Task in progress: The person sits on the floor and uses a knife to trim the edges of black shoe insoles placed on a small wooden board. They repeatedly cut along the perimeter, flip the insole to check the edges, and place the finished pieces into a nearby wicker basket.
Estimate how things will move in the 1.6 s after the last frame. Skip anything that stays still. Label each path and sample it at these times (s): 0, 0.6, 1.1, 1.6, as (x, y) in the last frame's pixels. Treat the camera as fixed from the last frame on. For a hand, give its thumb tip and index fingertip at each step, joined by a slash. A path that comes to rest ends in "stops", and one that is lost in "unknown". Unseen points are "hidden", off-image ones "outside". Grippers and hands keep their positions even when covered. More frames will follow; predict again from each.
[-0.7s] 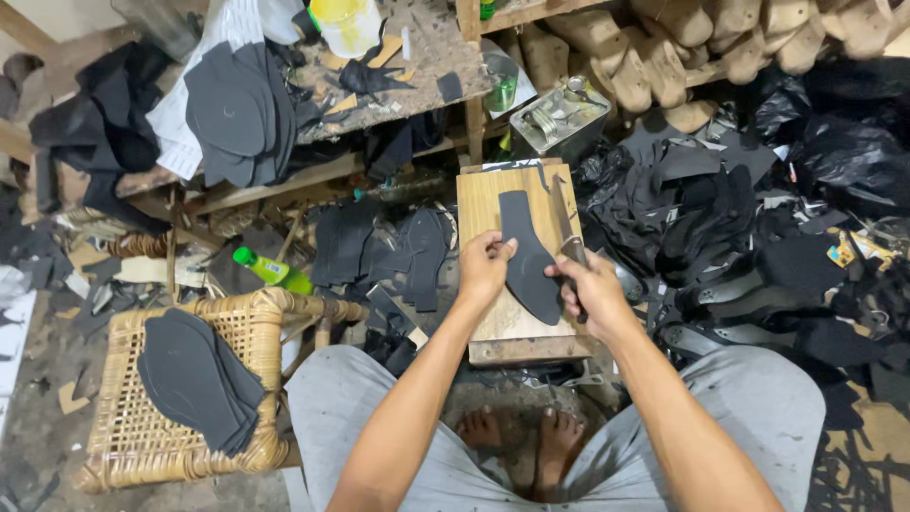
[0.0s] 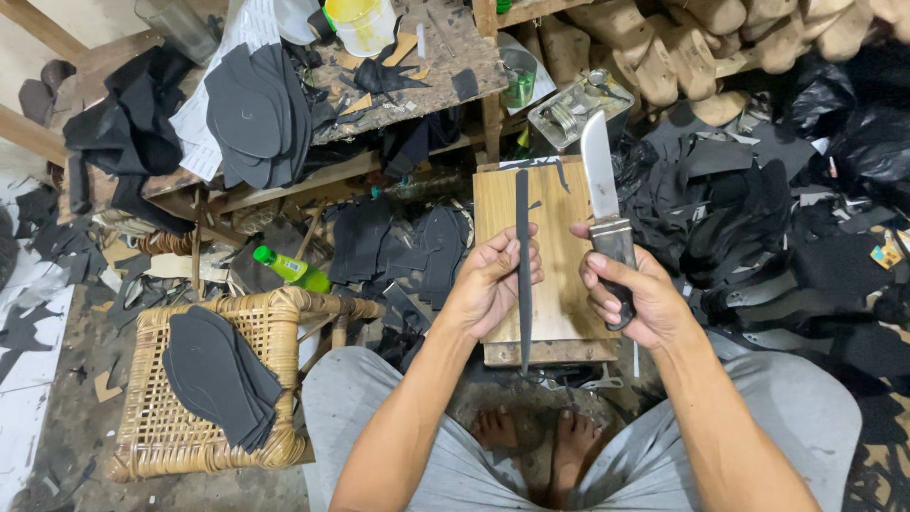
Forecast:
black shoe insole: (523, 270) (566, 297) (567, 307) (534, 272)
large knife with dark handle: (609, 225) (660, 206) (661, 205) (613, 219)
left hand: (517, 247)/(535, 229) (560, 278)/(564, 271) (557, 281)/(565, 269) (529, 274)/(508, 238)
right hand: (598, 258)/(576, 230) (610, 244)/(625, 207) (609, 244)/(626, 207) (607, 237)/(605, 229)

